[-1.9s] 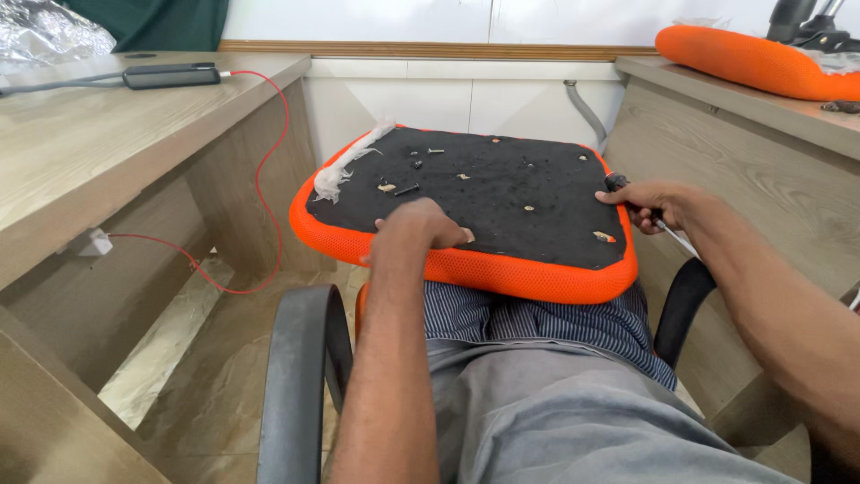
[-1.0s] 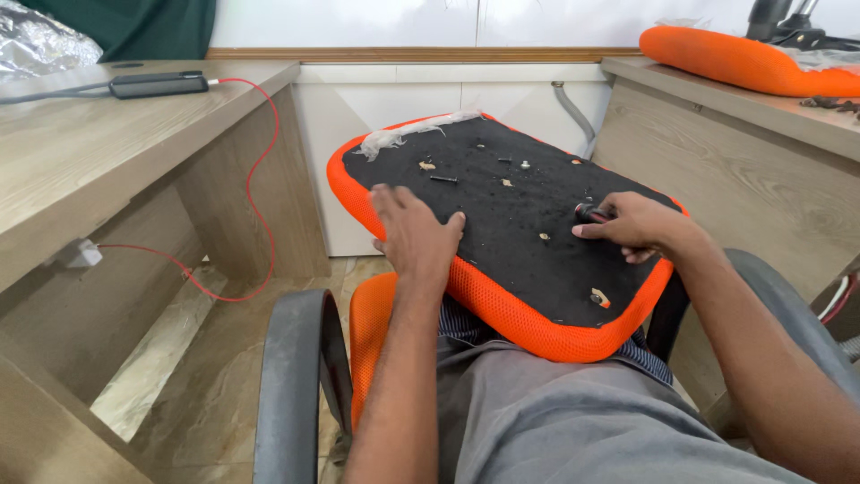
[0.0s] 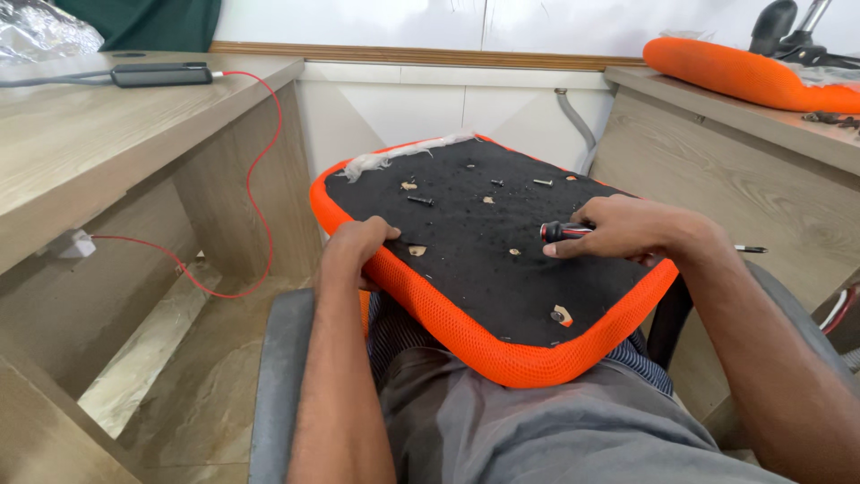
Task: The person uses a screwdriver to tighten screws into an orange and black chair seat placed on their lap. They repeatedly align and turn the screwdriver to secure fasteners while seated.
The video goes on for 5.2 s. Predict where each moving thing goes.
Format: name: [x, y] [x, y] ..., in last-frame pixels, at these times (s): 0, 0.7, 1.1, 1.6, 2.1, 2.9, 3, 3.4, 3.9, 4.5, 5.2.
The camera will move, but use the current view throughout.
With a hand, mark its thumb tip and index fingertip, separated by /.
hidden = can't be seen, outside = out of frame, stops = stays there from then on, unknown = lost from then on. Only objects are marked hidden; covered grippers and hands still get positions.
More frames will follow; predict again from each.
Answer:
orange and black chair seat: [492, 245] [514, 242] stops
red and black screwdriver: [632, 237] [580, 132] [555, 147] [541, 140] [544, 140] [529, 147] [538, 146] [536, 147] stops
left hand: [393, 230]/[369, 240] [523, 225]/[524, 212] [528, 226]/[527, 215] [522, 224]/[522, 216] [518, 226]/[519, 213] [520, 224]/[518, 214] stops
right hand: [546, 254]/[582, 254] [539, 118]/[574, 136] [528, 118]/[562, 136] [517, 91]/[519, 128] [513, 106]/[528, 143] [520, 173]/[521, 157] [527, 173]/[526, 157] [536, 173]/[529, 162] [520, 197]/[525, 179] stops

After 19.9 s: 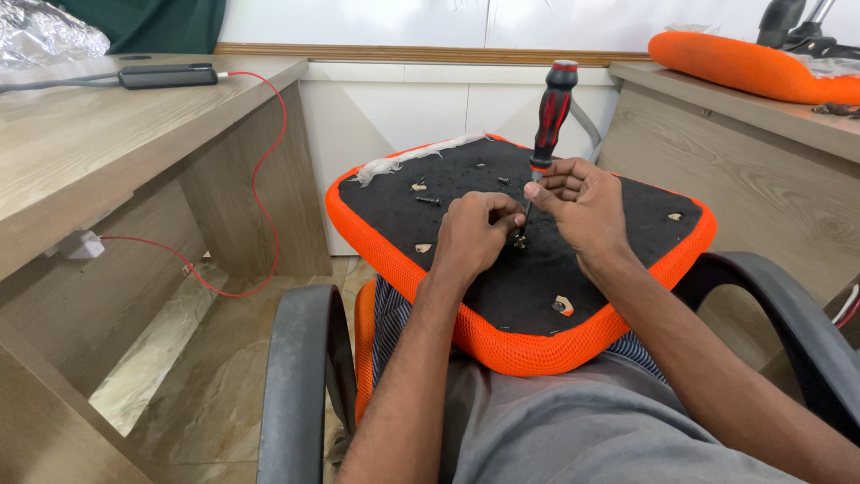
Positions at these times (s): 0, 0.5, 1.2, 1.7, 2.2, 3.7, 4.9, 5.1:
left hand: [521, 217]/[521, 213] [505, 220]/[523, 211] [496, 226]/[522, 211] [503, 220]/[523, 211] [507, 221]/[524, 211] [513, 220]/[522, 211] [526, 213]/[523, 212] [524, 218]/[522, 212]

